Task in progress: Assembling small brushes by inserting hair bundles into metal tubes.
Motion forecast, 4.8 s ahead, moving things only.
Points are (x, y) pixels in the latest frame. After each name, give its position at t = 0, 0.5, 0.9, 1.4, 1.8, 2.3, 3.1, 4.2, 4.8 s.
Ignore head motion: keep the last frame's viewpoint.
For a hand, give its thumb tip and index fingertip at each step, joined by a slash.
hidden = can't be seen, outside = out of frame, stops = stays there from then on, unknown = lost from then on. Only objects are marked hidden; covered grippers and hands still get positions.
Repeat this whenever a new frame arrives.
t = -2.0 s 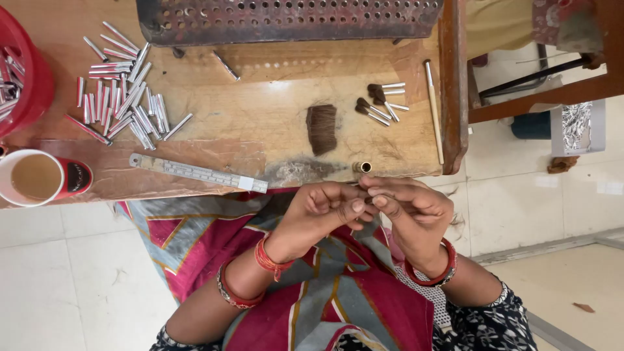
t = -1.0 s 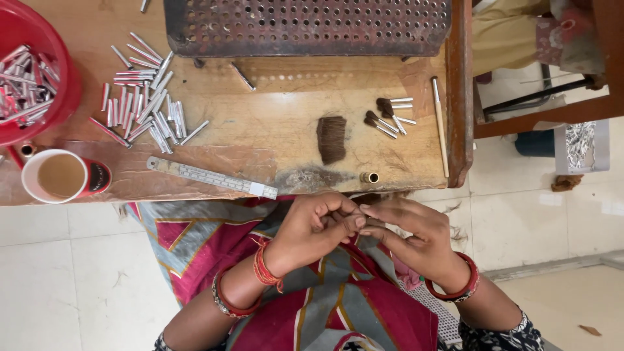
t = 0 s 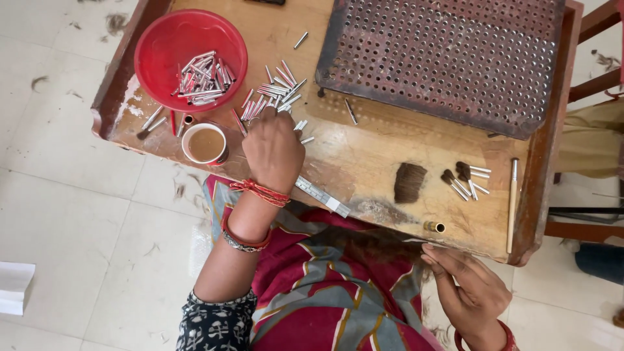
silver metal tube: hidden (385, 203) (408, 247) (405, 249) (403, 237) (406, 238) (410, 244) (432, 257) (396, 217)
silver metal tube: hidden hidden hidden hidden hidden hidden hidden (350, 170) (304, 154)
small tuft of brown hair: (425, 249) (417, 245) (420, 255) (414, 256) (415, 244) (417, 245) (424, 251) hidden hidden
left hand: (296, 135)/(288, 130) (386, 212)/(394, 195) (397, 232)/(397, 228) (395, 236)/(397, 234) (396, 224)/(391, 220) (394, 228)/(392, 223) (397, 236)/(395, 230) (389, 208)/(386, 194) (395, 222)/(400, 216)
right hand: (432, 256)/(434, 244) (427, 257)/(426, 247) (425, 264)/(428, 253) (417, 259)/(422, 251) (418, 250)/(420, 236) (416, 253)/(417, 232) (427, 258)/(430, 239) (433, 263)/(444, 264) (493, 207)/(515, 196)

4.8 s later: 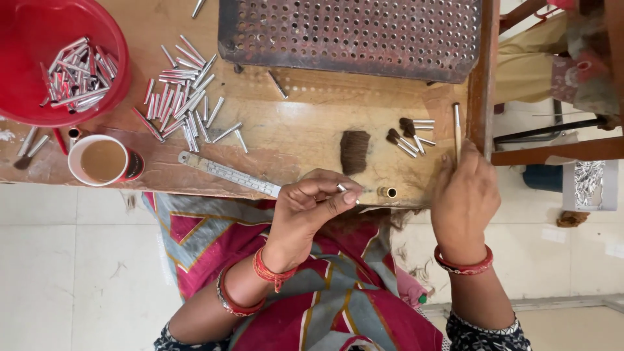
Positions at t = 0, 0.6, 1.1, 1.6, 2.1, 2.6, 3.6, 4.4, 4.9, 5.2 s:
wooden rod with metal tip: (458, 151) (406, 218) (394, 222) (444, 163) (460, 155) stops
silver metal tube: (348, 194) (334, 178) (349, 190) (348, 183) (367, 201) (366, 205) (318, 210) (296, 207) (428, 144) (425, 138)
small tuft of brown hair: hidden hidden hidden hidden hidden hidden (304, 206) (284, 203) (419, 133) (418, 125)
left hand: (349, 200)/(353, 191) (333, 180)/(336, 172) (347, 193)/(343, 183) (345, 196)/(345, 182) (367, 211)/(363, 199) (365, 215)/(362, 205) (272, 195)/(270, 181) (277, 195)/(275, 183) (328, 169)/(325, 156) (364, 155)/(368, 128)
right hand: (445, 158)/(465, 143) (395, 219)/(393, 202) (388, 224)/(383, 203) (450, 181)/(457, 149) (373, 210)/(373, 199) (376, 205)/(377, 201) (332, 218)/(327, 208) (311, 216)/(307, 209) (434, 153)/(435, 139) (391, 204)/(397, 185)

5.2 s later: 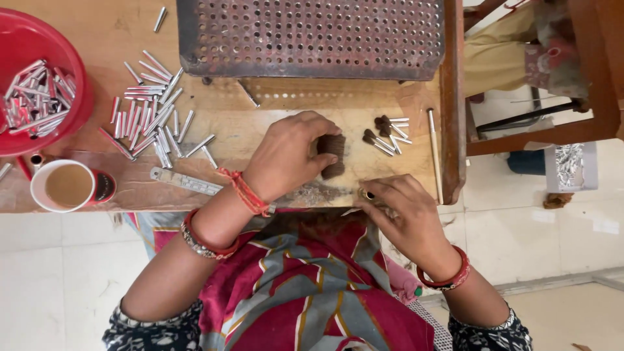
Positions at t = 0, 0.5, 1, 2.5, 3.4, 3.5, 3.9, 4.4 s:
small brass cup: (368, 194) (366, 189) (367, 180) (367, 180) (367, 180) (367, 180) (367, 180) (371, 188)
small tuft of brown hair: hidden hidden hidden (309, 191) (347, 222) (350, 223) (360, 203) (368, 189)
left hand: (331, 159)/(333, 132) (330, 175)/(333, 156) (334, 183)/(337, 136) (306, 195)/(299, 177) (347, 224)/(345, 225) (347, 223)/(348, 226) (351, 207)/(346, 200) (359, 194)/(368, 178)
right hand: (364, 206)/(367, 186) (363, 204)/(341, 194) (351, 203)/(343, 192) (346, 213)/(337, 200) (357, 229)/(354, 215) (359, 229)/(355, 217) (388, 199)/(390, 189) (380, 195)/(379, 181)

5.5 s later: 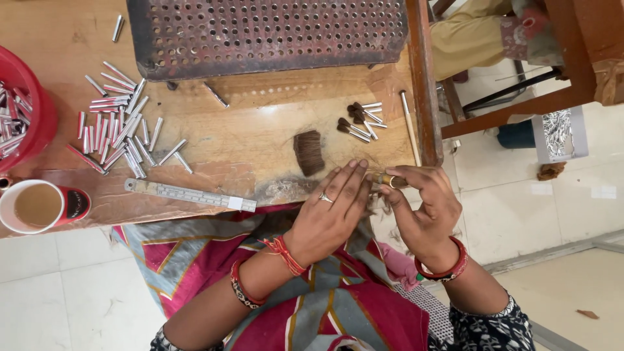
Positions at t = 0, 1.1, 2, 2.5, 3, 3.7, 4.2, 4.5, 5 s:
small brass cup: (390, 180) (360, 181) (350, 180) (352, 178) (351, 181) stops
small tuft of brown hair: (375, 178) hidden hidden (347, 183) (348, 184) (344, 215) (348, 213) (349, 222) (339, 220)
left hand: (362, 207)/(369, 175) (374, 240)/(359, 227) (358, 194)/(343, 173) (344, 189)/(342, 173) (347, 190)/(341, 178) (333, 215)/(341, 215) (332, 213)/(333, 214) (339, 223)/(337, 222) (305, 223)/(303, 217)
right hand: (383, 187)/(394, 173) (362, 186)/(366, 171) (361, 192)/(354, 170) (355, 195)/(354, 167) (355, 182)/(354, 173) (354, 214)/(350, 207) (361, 233)/(362, 223) (351, 229)/(349, 210) (354, 223)/(348, 215)

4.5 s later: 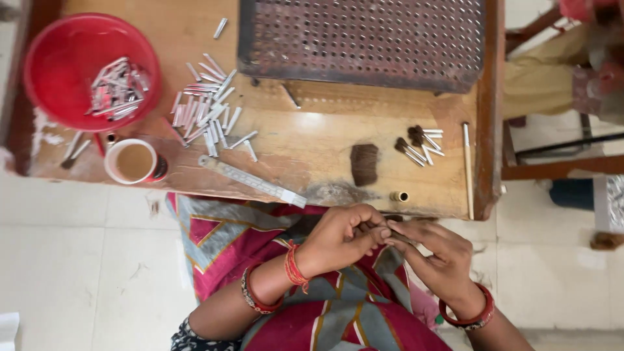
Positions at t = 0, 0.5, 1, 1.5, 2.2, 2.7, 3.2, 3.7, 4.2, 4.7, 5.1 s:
silver metal tube: (251, 150) (251, 150) (314, 187) (381, 227) (382, 224) (378, 217) (377, 217) (379, 219) (381, 220) (362, 200) (350, 183)
small tuft of brown hair: (395, 233) (388, 228) (386, 226) (391, 231) (388, 227) (388, 220) (390, 223) (394, 222) (396, 223) hidden hidden
left hand: (385, 231)/(383, 230) (355, 223)/(355, 216) (254, 155)/(254, 150) (369, 215)/(371, 210) (370, 215)/(372, 211) (366, 211)/(368, 204) (368, 215)/(365, 205) (366, 217)/(367, 209) (365, 215)/(367, 210) (361, 203)/(363, 198) (344, 184)/(345, 179)
right hand: (395, 240)/(397, 221) (401, 234)/(398, 224) (396, 230)/(393, 219) (403, 239)/(402, 230) (391, 228)/(394, 216) (391, 226)/(388, 207) (395, 233)/(393, 216) (389, 238)/(401, 214) (384, 239)/(403, 208) (449, 173)/(464, 156) (465, 165)/(481, 139)

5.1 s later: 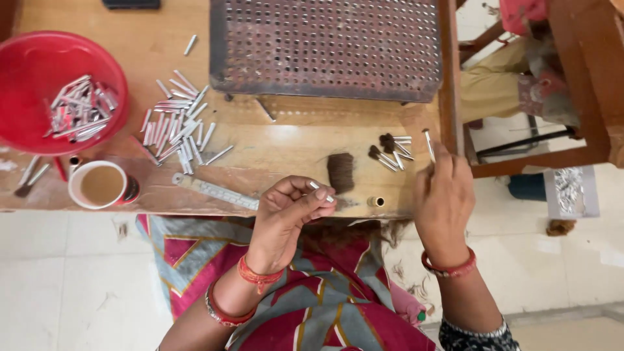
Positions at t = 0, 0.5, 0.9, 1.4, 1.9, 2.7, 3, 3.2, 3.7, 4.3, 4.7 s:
wooden rod with metal tip: (435, 166) (381, 227) (380, 227) (430, 176) (430, 169) stops
silver metal tube: (322, 192) (336, 198) (344, 202) (346, 195) (356, 210) (359, 223) (364, 227) (365, 225) (360, 228) (364, 233) (348, 231)
small tuft of brown hair: hidden hidden hidden hidden (360, 211) (362, 223) (363, 228) (361, 225) (358, 230) (362, 235) hidden
left hand: (316, 194)/(317, 189) (332, 199)/(332, 191) (342, 208)/(338, 199) (344, 204)/(345, 191) (357, 218)/(355, 210) (355, 230)/(357, 220) (354, 233)/(361, 222) (357, 235)/(362, 224) (358, 239)/(358, 229) (356, 244)/(360, 233) (338, 242)/(333, 224)
right hand: (428, 168)/(439, 142) (373, 227)/(364, 211) (367, 228)/(362, 213) (433, 184)/(431, 162) (363, 214)/(363, 208) (366, 227)/(369, 221) (372, 232)/(372, 226) (376, 227)/(376, 222) (368, 231)/(367, 225) (373, 231)/(374, 223) (353, 239)/(351, 231)

